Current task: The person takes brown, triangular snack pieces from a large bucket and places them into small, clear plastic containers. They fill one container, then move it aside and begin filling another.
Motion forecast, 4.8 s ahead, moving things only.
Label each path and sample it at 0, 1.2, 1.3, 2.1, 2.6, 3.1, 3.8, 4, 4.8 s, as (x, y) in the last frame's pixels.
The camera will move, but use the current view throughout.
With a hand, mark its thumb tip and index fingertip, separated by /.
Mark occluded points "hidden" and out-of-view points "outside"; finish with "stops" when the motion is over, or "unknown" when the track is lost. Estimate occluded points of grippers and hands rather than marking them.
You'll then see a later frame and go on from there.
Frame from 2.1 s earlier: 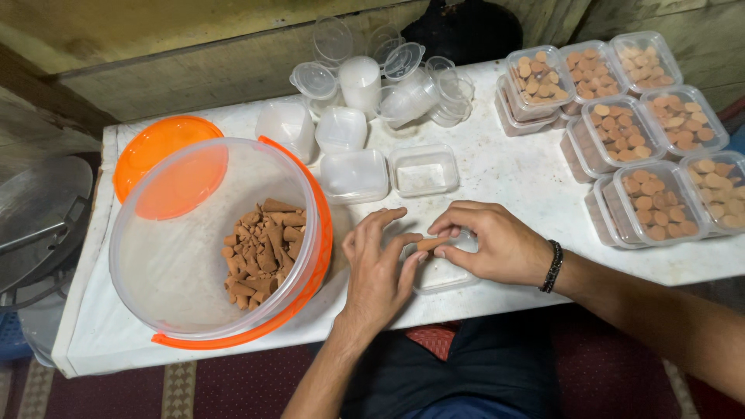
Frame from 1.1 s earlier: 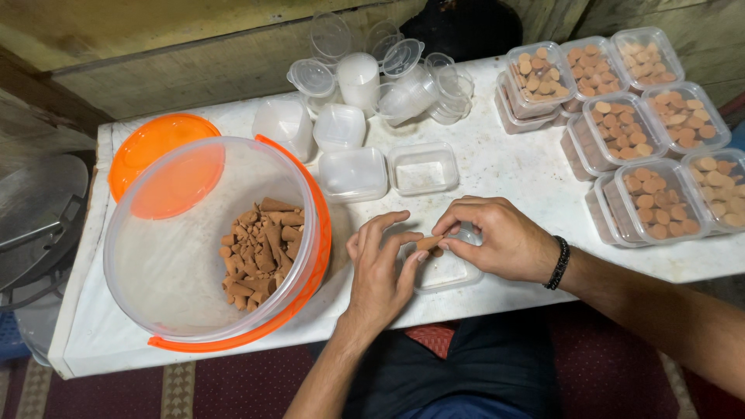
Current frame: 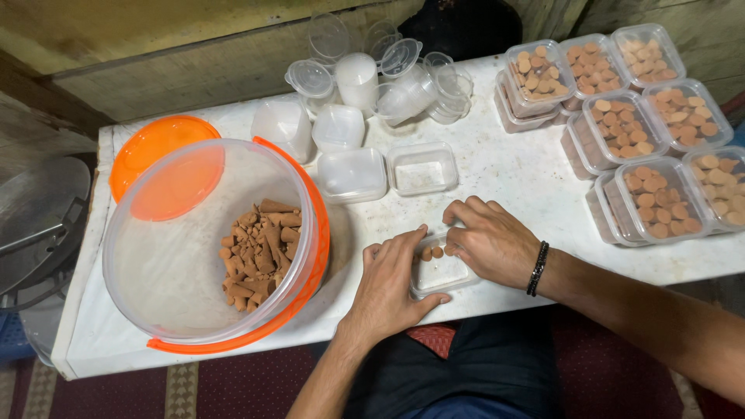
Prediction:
large clear bucket with orange handle: (216, 243) (216, 243) (213, 239) (283, 268) (293, 272) (302, 271) (284, 269) (253, 257) (222, 245)
brown cone-shaped snack piece: (448, 249) hidden hidden hidden hidden hidden hidden (343, 279) hidden
brown cone-shaped snack piece: hidden hidden hidden hidden hidden hidden hidden (242, 266) (429, 250)
left hand: (446, 301)/(426, 228) (290, 314)/(275, 282) (265, 317)/(249, 274) (301, 364)/(306, 367) (316, 364)/(313, 353) (323, 357)/(322, 347) (319, 354)/(311, 351) (297, 353)/(294, 356) (379, 303)/(391, 284)
right hand: (460, 250)/(459, 250) (343, 262)/(344, 254) (304, 265)/(289, 259) (323, 341)/(320, 340) (257, 281)/(263, 279) (295, 281)/(296, 289) (228, 284)/(252, 279) (235, 278)/(244, 279) (442, 245)/(422, 261)

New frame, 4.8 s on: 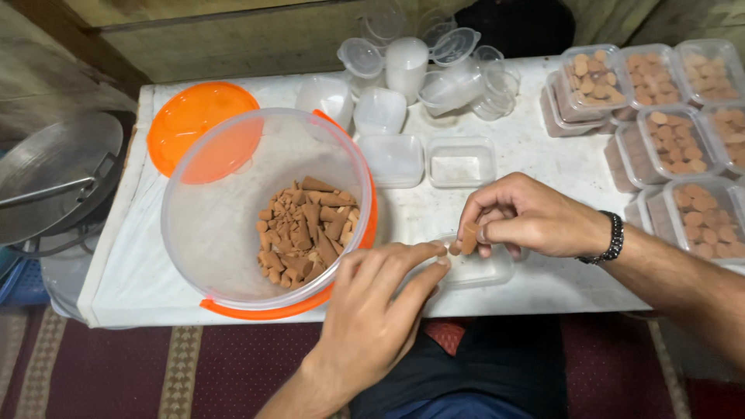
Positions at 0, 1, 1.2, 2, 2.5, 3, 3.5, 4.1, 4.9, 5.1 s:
large clear bucket with orange handle: (270, 212) (270, 212) (270, 212) (270, 212) (270, 212) (270, 212) (270, 212) (283, 209) (319, 255) (319, 260)
brown cone-shaped snack piece: (468, 241) (494, 228) (494, 230) hidden hidden hidden (442, 265) stops
left hand: (431, 282)/(443, 266) (505, 238)/(499, 221) (504, 242)/(495, 223) (453, 300)/(440, 212) (447, 294)/(441, 212) (448, 297)/(440, 214) (441, 333)/(441, 273) (185, 172)/(175, 142) (194, 248)/(203, 181) (195, 251)/(204, 187)
right hand: (486, 235)/(464, 249) (505, 239)/(496, 225) (509, 238)/(498, 226) (449, 265)/(451, 267) (448, 266)/(452, 263) (451, 264)/(452, 263) (453, 242)/(450, 229) (273, 213)/(256, 202) (349, 298)/(351, 288) (355, 289)/(344, 279)

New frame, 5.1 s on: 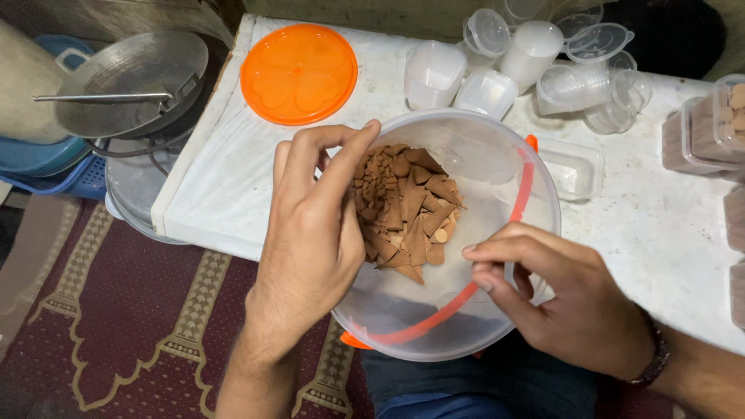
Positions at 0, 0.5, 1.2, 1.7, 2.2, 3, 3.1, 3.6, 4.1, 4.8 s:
large clear bucket with orange handle: (438, 233) (444, 237) (445, 238) (418, 211) (393, 196) (412, 192) (397, 169) stops
brown cone-shaped snack piece: hidden hidden hidden (388, 227) (566, 217) (566, 273) (559, 271) (535, 272) (523, 269) (556, 275)
left hand: (334, 189)/(372, 124) (343, 195)/(386, 126) (343, 194)/(385, 128) (319, 150)/(356, 98) (326, 121)/(342, 92) (607, 284)/(605, 268) (575, 265)/(580, 249) (537, 272)/(539, 266) (525, 270)/(526, 264) (543, 335)/(549, 328)
right hand: (478, 273)/(469, 259) (394, 246)/(398, 238) (372, 249)/(362, 228) (400, 231)/(396, 230) (568, 228)/(527, 207) (585, 274)/(566, 271) (567, 274)/(559, 269) (545, 273)/(543, 274) (538, 270)/(538, 274) (569, 270)/(573, 254)

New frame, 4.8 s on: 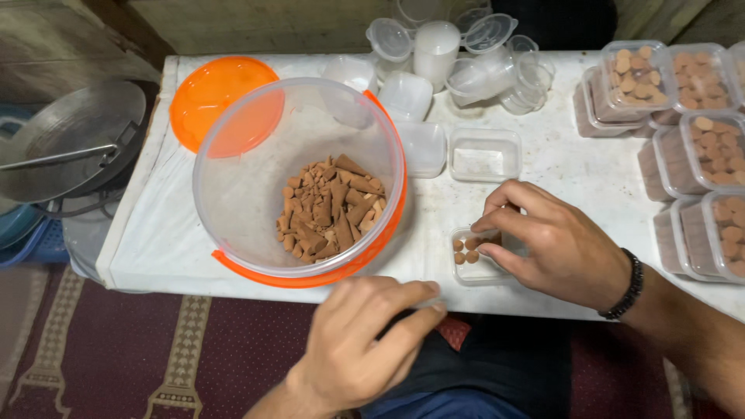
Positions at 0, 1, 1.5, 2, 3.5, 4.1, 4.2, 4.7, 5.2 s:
large clear bucket with orange handle: (300, 182) (332, 224) (344, 225) (340, 226) (342, 226) (300, 197) (299, 187) (298, 177) (298, 177)
brown cone-shaped snack piece: hidden hidden hidden hidden hidden (369, 213) (409, 203) (505, 252) (498, 252)
left hand: (425, 317)/(436, 309) (396, 314)/(385, 305) (389, 329)/(397, 310) (398, 324)/(403, 304) (402, 322)/(404, 302) (349, 278)/(362, 256) (321, 264)/(355, 241) (397, 261)/(412, 245) (487, 301)/(483, 224)
right hand: (482, 249)/(483, 233) (364, 220)/(357, 225) (394, 234)/(391, 237) (373, 236)/(377, 223) (374, 243)/(373, 252) (395, 200)/(368, 207) (443, 193)/(404, 198) (504, 253)/(500, 251) (491, 259)/(496, 262)

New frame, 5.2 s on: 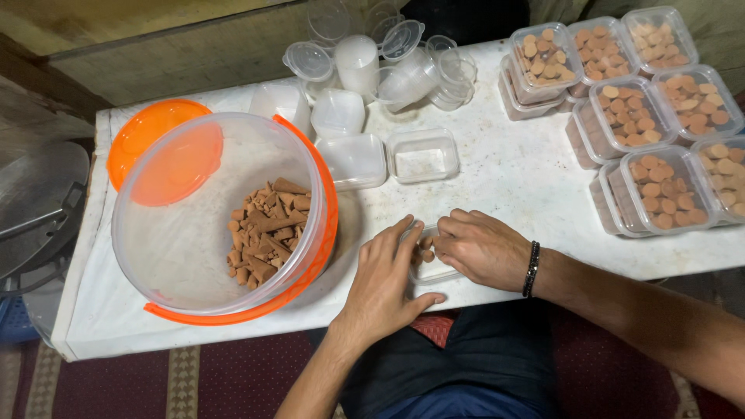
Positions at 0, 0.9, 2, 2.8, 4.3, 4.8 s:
large clear bucket with orange handle: (223, 218) (223, 218) (223, 218) (224, 222) (286, 250) (286, 249)
left hand: (439, 299)/(421, 225) (439, 290)/(423, 225) (429, 295)/(412, 235) (262, 285)/(263, 279) (329, 346)/(327, 338) (329, 341)/(327, 332)
right hand: (443, 256)/(449, 257) (439, 253)/(445, 254) (441, 257)/(432, 243) (297, 220)/(279, 213) (305, 223)/(308, 221) (292, 215)/(303, 223)

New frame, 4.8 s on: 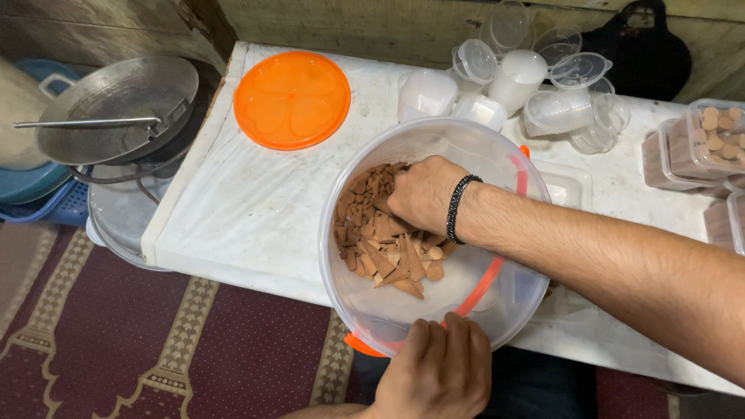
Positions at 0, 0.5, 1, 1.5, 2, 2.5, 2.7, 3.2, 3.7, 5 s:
large clear bucket with orange handle: (433, 236) (442, 239) (445, 240) (414, 215) (382, 183) (381, 186) (381, 186) (381, 186) (381, 186) (395, 188)
brown cone-shaped snack piece: hidden hidden hidden hidden (597, 253) (568, 294) (562, 292) (557, 290) (559, 291) hidden
left hand: (473, 346)/(457, 333) (476, 343)/(458, 330) (476, 349)/(460, 336) (441, 311)/(441, 334) (412, 273)/(412, 283) (577, 347)/(585, 311) (571, 343)/(559, 257) (551, 327)/(544, 250) (546, 325)/(543, 251) (425, 277)/(430, 282)
right hand: (419, 203)/(424, 213) (423, 208)/(422, 218) (431, 209)/(424, 214) (441, 206)/(443, 205) (613, 260)/(590, 251) (573, 293)/(569, 296) (561, 289)/(560, 284) (559, 289)/(563, 292) (570, 299)/(568, 293) (517, 244)/(521, 232)

